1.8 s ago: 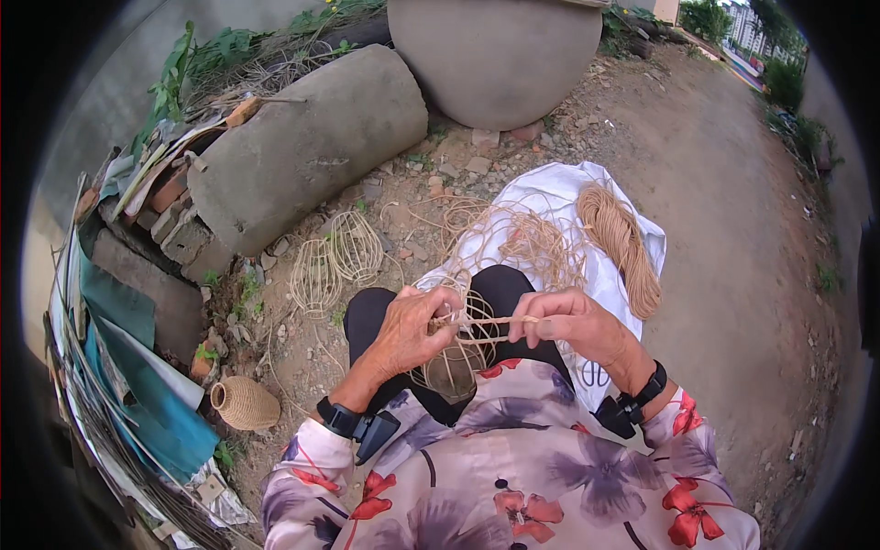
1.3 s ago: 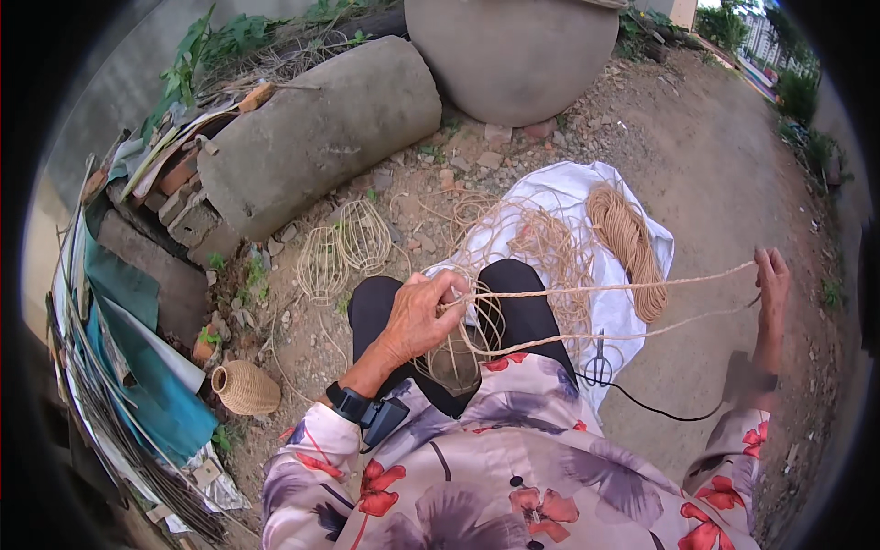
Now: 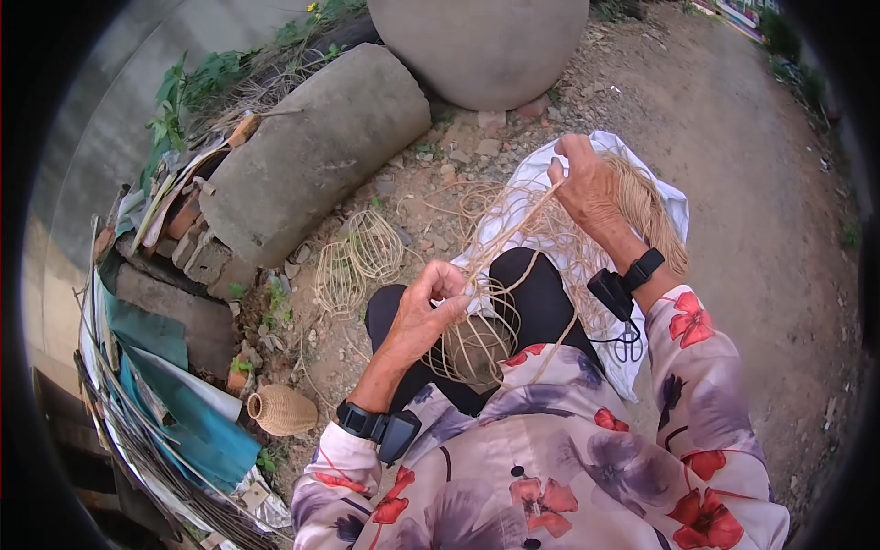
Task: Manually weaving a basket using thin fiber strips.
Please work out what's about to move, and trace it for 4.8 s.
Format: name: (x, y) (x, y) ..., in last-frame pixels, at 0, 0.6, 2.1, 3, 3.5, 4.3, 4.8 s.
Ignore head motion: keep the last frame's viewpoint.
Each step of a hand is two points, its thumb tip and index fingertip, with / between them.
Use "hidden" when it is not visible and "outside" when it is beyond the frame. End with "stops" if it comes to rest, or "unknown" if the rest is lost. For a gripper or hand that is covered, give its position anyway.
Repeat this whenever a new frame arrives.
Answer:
long tan twine strand: (516, 231) (579, 256) (480, 284) (459, 290) (452, 296) (635, 221) (548, 305)
left hand: (468, 300)/(460, 289) (438, 282)/(424, 268) (462, 306)/(454, 305) (458, 302)/(452, 292) (453, 309)/(439, 297) (460, 306)/(463, 295) (456, 304)/(461, 298)
right hand: (562, 162)/(572, 157) (746, 247)/(749, 250) (495, 288)/(498, 290) (471, 282)/(465, 275) (460, 291)/(464, 286) (775, 146)/(761, 149) (682, 306)/(688, 280)

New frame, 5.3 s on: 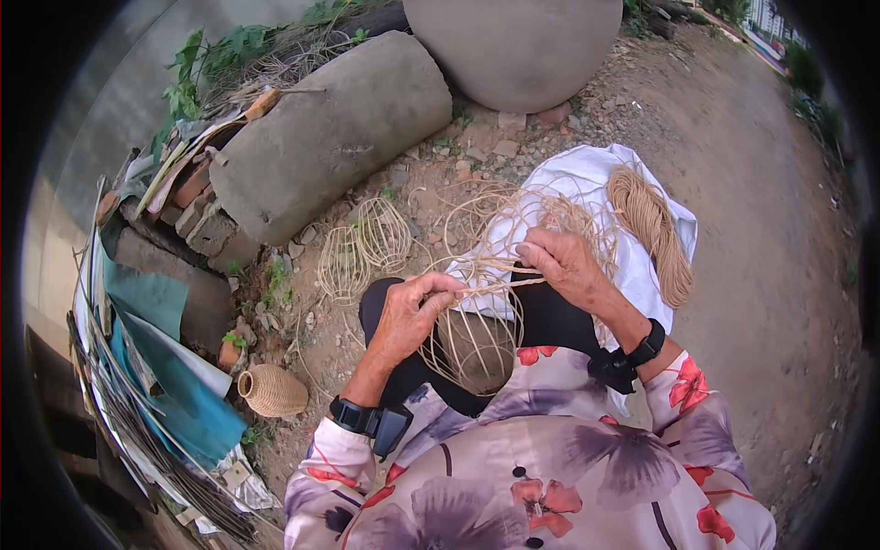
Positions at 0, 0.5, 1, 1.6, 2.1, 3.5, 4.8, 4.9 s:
long tan twine strand: (495, 286) (509, 293) (491, 306) (488, 292) (487, 291) (567, 355) (543, 275) (498, 262)
left hand: (456, 296)/(461, 290) (471, 302)/(476, 294) (473, 301)/(474, 286) (474, 299)/(473, 290) (476, 301)/(477, 285) (483, 322)/(478, 300) (474, 284)/(458, 259) (474, 288)/(458, 263)
right hand: (524, 252)/(535, 260) (522, 334)/(514, 340) (493, 324)/(493, 329) (499, 295)/(500, 293) (493, 299)/(497, 294) (661, 391)/(639, 360) (585, 279)/(588, 239) (518, 278)/(513, 241)

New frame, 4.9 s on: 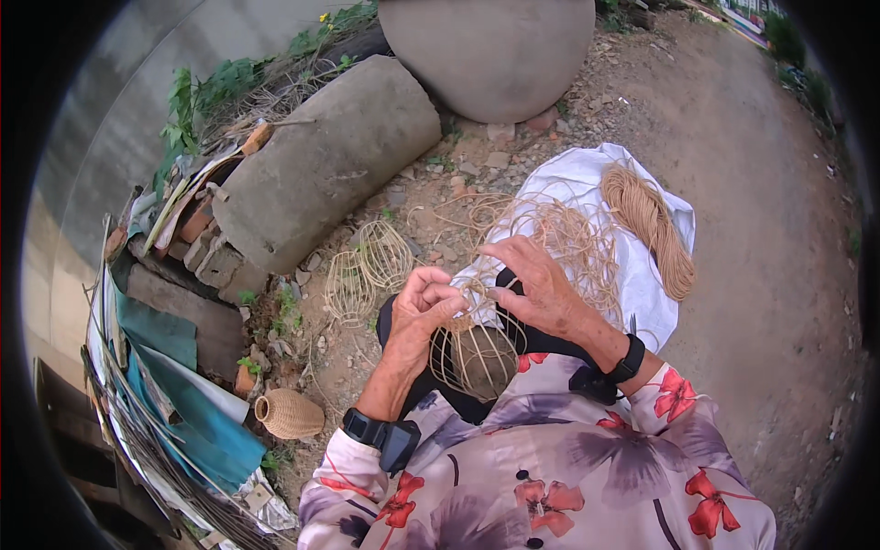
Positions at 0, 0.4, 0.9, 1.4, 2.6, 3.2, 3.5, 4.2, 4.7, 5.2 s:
long tan twine strand: (484, 275) (532, 243) (630, 167) (513, 295) (502, 288) (499, 287) (494, 290) (510, 326) (681, 275) (499, 284)
left hand: (462, 301)/(446, 279) (484, 300)/(470, 289) (488, 309)/(486, 301) (473, 323)/(474, 313) (468, 314)/(465, 302) (487, 309)/(496, 291) (490, 302)/(496, 283) (478, 333)/(475, 321) (475, 314)/(469, 303) (466, 303)/(456, 283)
right hand: (506, 288)/(498, 253) (548, 188)/(577, 164) (735, 2)/outside (619, 259)/(614, 230) (521, 287)/(526, 281) (493, 346)/(492, 332) (481, 339)/(487, 332) (558, 333)/(546, 322) (780, 241)/(778, 234) (528, 290)/(521, 273)

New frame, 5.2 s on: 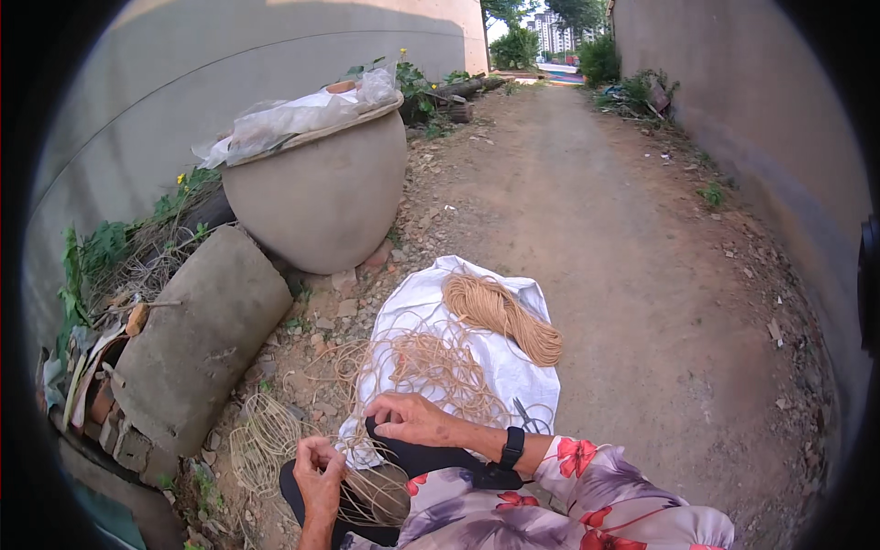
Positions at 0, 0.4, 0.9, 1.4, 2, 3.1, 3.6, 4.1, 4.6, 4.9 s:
long tan twine strand: (360, 433) (342, 454) (351, 424) (433, 342) (344, 443) (360, 439) (351, 452) (347, 374) (359, 442) (357, 443)
left hand: (340, 456)/(326, 443) (344, 463)/(329, 452) (352, 457)/(346, 454) (334, 470)/(326, 468) (333, 471)/(340, 467) (347, 464)/(340, 465) (345, 464)/(338, 465) (355, 459)/(344, 460) (355, 449)/(351, 456) (348, 448)/(345, 451)
right hand: (385, 430)/(375, 418) (352, 459)/(346, 449) (348, 409)/(347, 401) (482, 215)/(467, 190) (379, 451)/(360, 433) (370, 434)/(377, 430) (361, 454)/(363, 449) (402, 377)/(397, 363) (368, 479)/(364, 469) (361, 479)/(359, 474)

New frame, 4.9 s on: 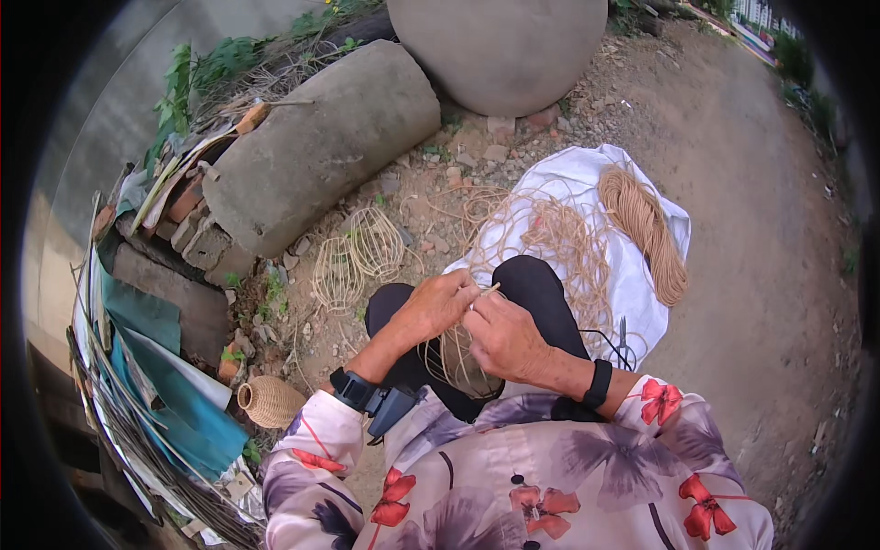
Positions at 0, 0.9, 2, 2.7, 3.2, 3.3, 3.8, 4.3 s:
long tan twine strand: (488, 290) (480, 302) (665, 316) (487, 298) (464, 302) (461, 302) (478, 292) (613, 256)
left hand: (473, 292)/(465, 295) (466, 316)/(470, 300) (476, 323)/(474, 318) (462, 308)/(460, 285) (446, 305)/(446, 287) (447, 308)/(446, 291) (467, 322)/(461, 315) (429, 308)/(427, 308)
right hand: (474, 334)/(476, 327) (484, 327)/(488, 318) (839, 292)/(829, 277) (513, 289)/(509, 278) (478, 311)/(473, 301) (479, 312)/(476, 303) (491, 264)/(489, 256) (787, 183)/(784, 181)

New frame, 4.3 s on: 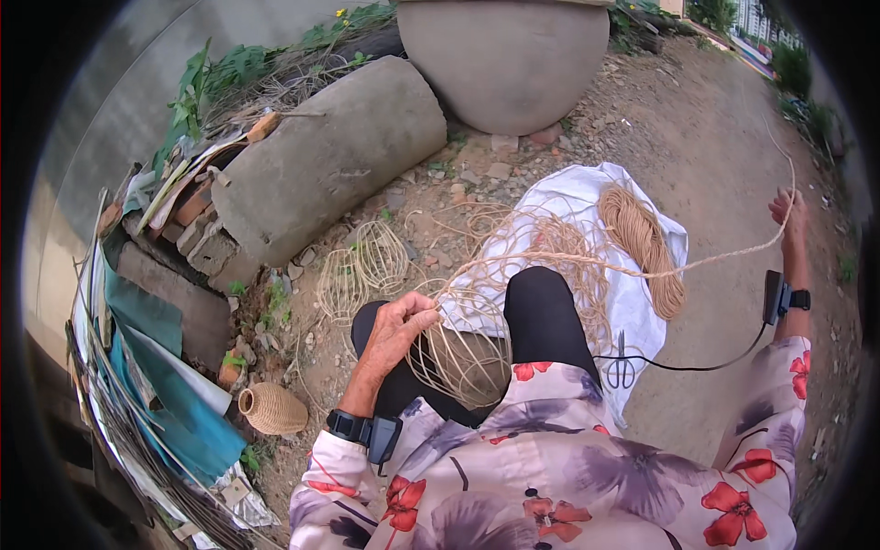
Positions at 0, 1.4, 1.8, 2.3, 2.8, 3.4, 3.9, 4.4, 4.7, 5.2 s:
open-ribbed basket frame: (458, 355) (474, 352) (467, 353) (463, 354) (460, 358) (471, 356) (475, 357) (470, 361) (477, 359) (477, 359)
long tan twine strand: (612, 267) (473, 310) (487, 303) (520, 296) (521, 291) (528, 288) (538, 295) (540, 300) (537, 334) (665, 281)
left hand: (437, 315)/(435, 315) (466, 317)/(455, 314) (469, 310)/(463, 314) (476, 310)/(471, 308) (485, 303)/(477, 304) (490, 295)/(489, 293) (477, 300)/(479, 299) (475, 310)/(472, 303) (472, 340)/(470, 329) (475, 332)/(469, 326)
right hand: (779, 194)/(777, 192) (489, 312)/(497, 303) (505, 313)/(506, 306) (492, 352)/(490, 340) (480, 342)/(485, 329) (489, 334)/(497, 324) (481, 333)/(487, 324) (480, 335)/(479, 324) (609, 337)/(596, 323) (794, 241)/(789, 240)

